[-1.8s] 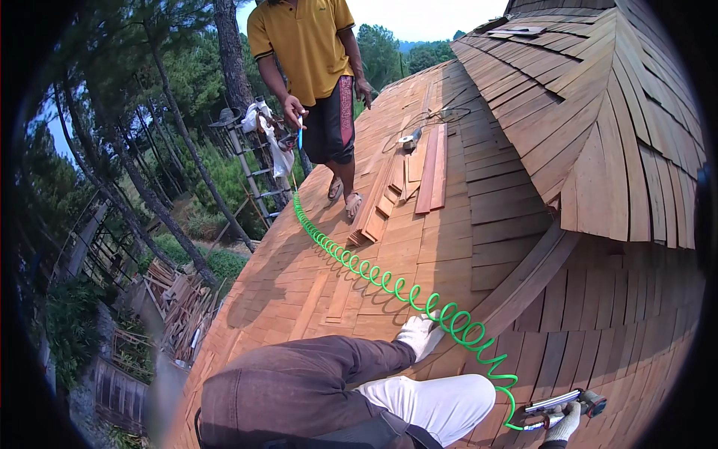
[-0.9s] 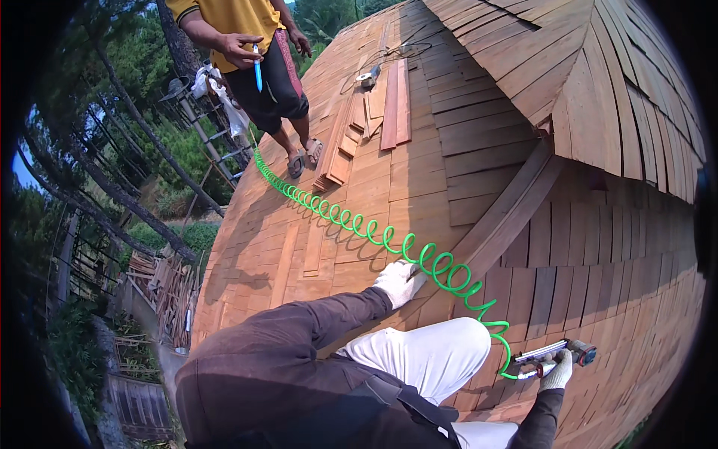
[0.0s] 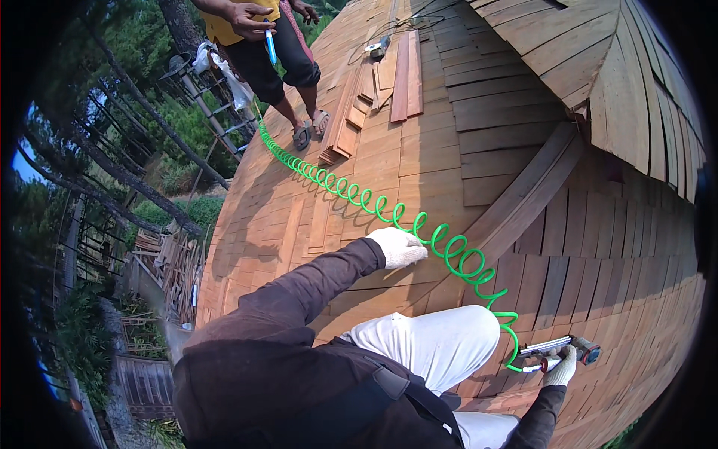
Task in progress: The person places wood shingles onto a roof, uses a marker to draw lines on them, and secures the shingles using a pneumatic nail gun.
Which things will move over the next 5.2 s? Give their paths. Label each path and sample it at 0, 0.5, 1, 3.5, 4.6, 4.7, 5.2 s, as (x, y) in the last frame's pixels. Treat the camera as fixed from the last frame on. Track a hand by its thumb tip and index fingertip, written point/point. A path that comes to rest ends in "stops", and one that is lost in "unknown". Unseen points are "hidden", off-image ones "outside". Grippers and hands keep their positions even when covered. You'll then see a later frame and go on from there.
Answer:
blue and white marker pen: (270, 45) (270, 45) (262, 86) (458, 157) (563, 326) (548, 324) (539, 315)
pneumatic nail gun: (559, 354) (557, 353) (559, 350) (526, 369) stops
left hand: (424, 251)/(419, 246) (278, 115)/(303, 117) (241, 67)/(263, 65) (444, 156)/(465, 141) (481, 251)/(474, 205) (481, 249)/(472, 202) (482, 253)/(476, 209)

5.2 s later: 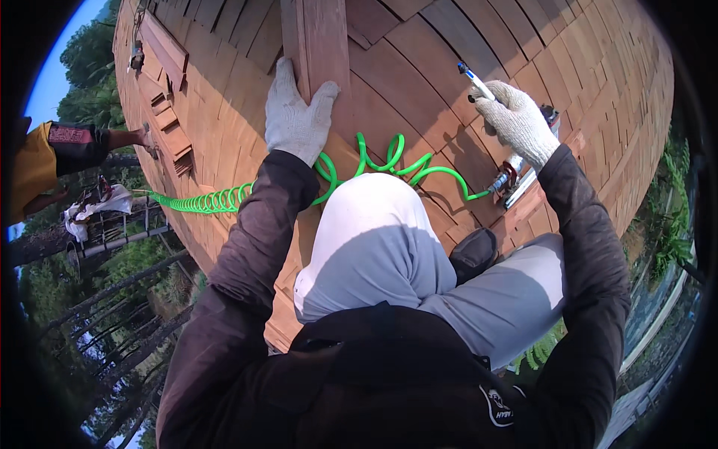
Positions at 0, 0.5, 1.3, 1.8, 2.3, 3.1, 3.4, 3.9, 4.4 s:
blue and white marker pen: (478, 84) (417, 171) (437, 167) (426, 171) (420, 171) (417, 124) (443, 115) (436, 115) (447, 114)
left hand: (332, 91)/(280, 65) (309, 197)/(293, 175) (299, 202)/(301, 190) (319, 244)/(326, 231) (326, 230)/(326, 225) (326, 223)/(316, 225) (324, 221)/(307, 225) (310, 213)/(310, 221) (321, 211)/(308, 218)
right hand: (475, 110)/(471, 101) (417, 197)/(437, 198) (426, 183)/(437, 192) (420, 186)/(431, 187) (419, 184)/(431, 184) (421, 144)/(412, 127) (444, 133)/(434, 119) (438, 135)/(429, 120) (447, 134)/(439, 119)

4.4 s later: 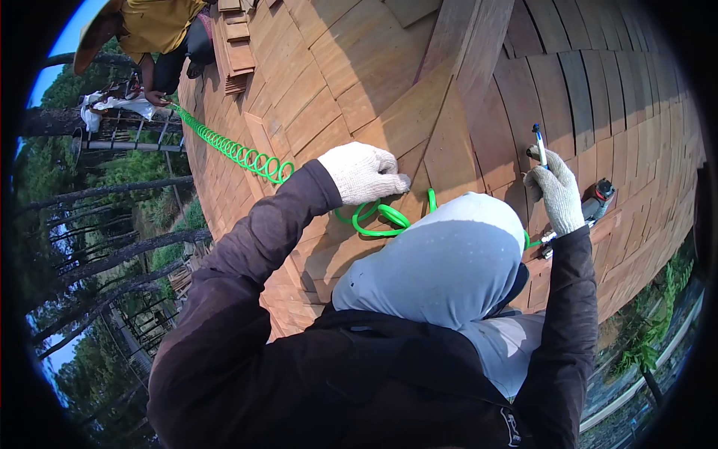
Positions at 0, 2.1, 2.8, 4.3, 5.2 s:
blue and white marker pen: (542, 150) hidden hidden (536, 164) (531, 198)
long wooden shingle: hidden outside outside (473, 56) (525, 94)

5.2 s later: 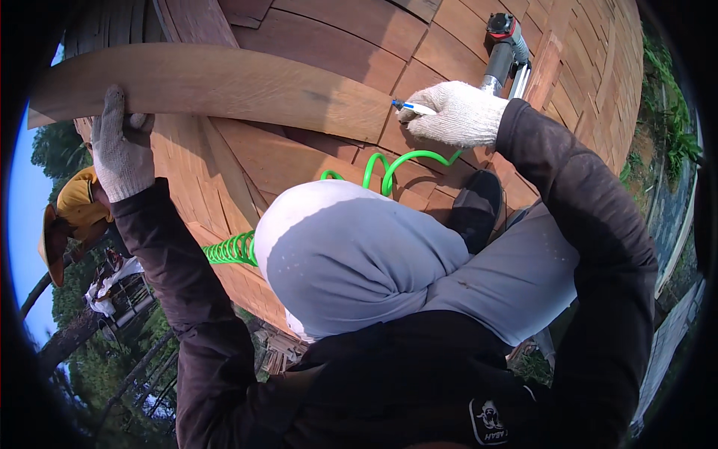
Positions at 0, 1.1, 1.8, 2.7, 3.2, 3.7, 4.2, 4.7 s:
blue and white marker pen: (417, 108) (436, 10) hidden (404, 42) (298, 57) (375, 98) (367, 108) (362, 121)
long wooden shingle: (219, 81) (401, 36) (454, 52) (291, 27) (219, 87) (201, 81) (214, 69) (204, 65)
left hand: (115, 97)/(119, 90) (246, 98)/(186, 97) (226, 142)/(229, 114) (213, 125)/(200, 112) (189, 85)/(183, 68) (186, 93)/(177, 70) (188, 69)/(193, 70) (192, 60)/(190, 66)
right hand: (414, 133)/(416, 131) (408, 36)/(415, 32) (445, 1)/(449, 9) (392, 64)/(396, 60) (284, 92)/(297, 75) (358, 120)/(366, 88) (355, 130)/(360, 91) (358, 133)/(359, 87)

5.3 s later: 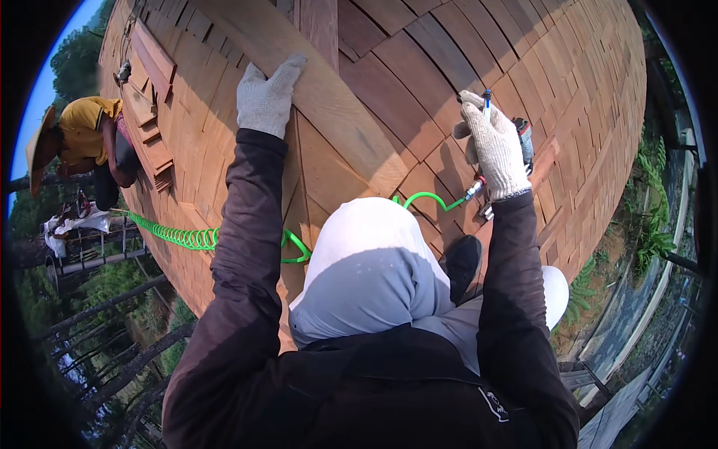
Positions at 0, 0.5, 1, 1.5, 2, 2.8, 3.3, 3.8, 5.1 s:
blue and white marker pen: (487, 110) (469, 112) (349, 105) (352, 112) (356, 100) (242, 78) (250, 65) (254, 68) (272, 97)
long wooden shingle: (309, 84) (296, 78) (287, 49) (275, 42) (287, 51) (301, 66) stops
left hand: (300, 57)/(287, 52) (295, 59)/(282, 50) (305, 59)/(290, 54) (301, 80)/(306, 41) (333, 103)/(346, 57) (243, 76)/(247, 67) (267, 62)/(271, 46) (279, 61)/(283, 42) (268, 91)/(279, 83)
right hand: (465, 109)/(461, 105) (475, 90)/(450, 91) (337, 114)/(332, 82) (333, 123)/(325, 87) (332, 114)/(327, 90) (333, 125)/(319, 87) (332, 126)/(320, 89) stops

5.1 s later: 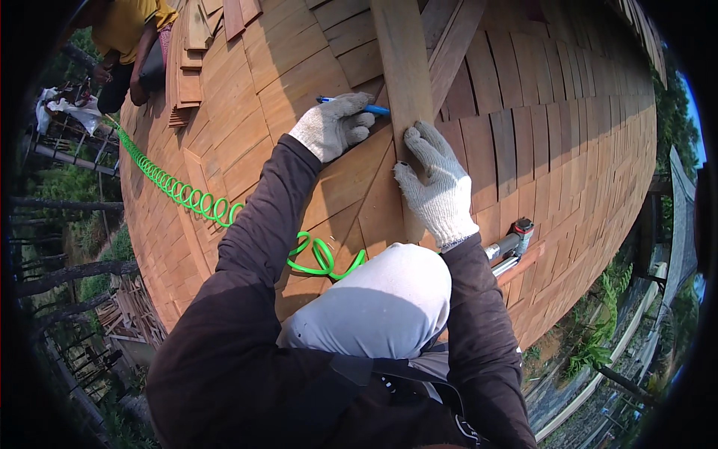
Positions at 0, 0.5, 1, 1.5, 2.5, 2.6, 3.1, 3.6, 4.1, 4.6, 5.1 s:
blue and white marker pen: (353, 106) (346, 80) (351, 57) (355, 102) (336, 118) (336, 117) (335, 120) (383, 123) (427, 143) (418, 148) (447, 199)
long wooden shingle: (408, 95) (410, 86) (409, 86) (410, 86) (412, 86) (428, 86) (547, 175) (519, 173) (414, 216) (406, 194) (422, 193)
left hand: (355, 99)/(366, 97) (364, 77)/(378, 73) (383, 69)/(391, 55) (353, 95)/(365, 93) (335, 110)/(342, 104) (334, 110)/(341, 104) (332, 109)/(339, 107) (365, 91)/(391, 99) (412, 134)/(429, 123) (413, 147)/(415, 150) (420, 183)/(434, 166)

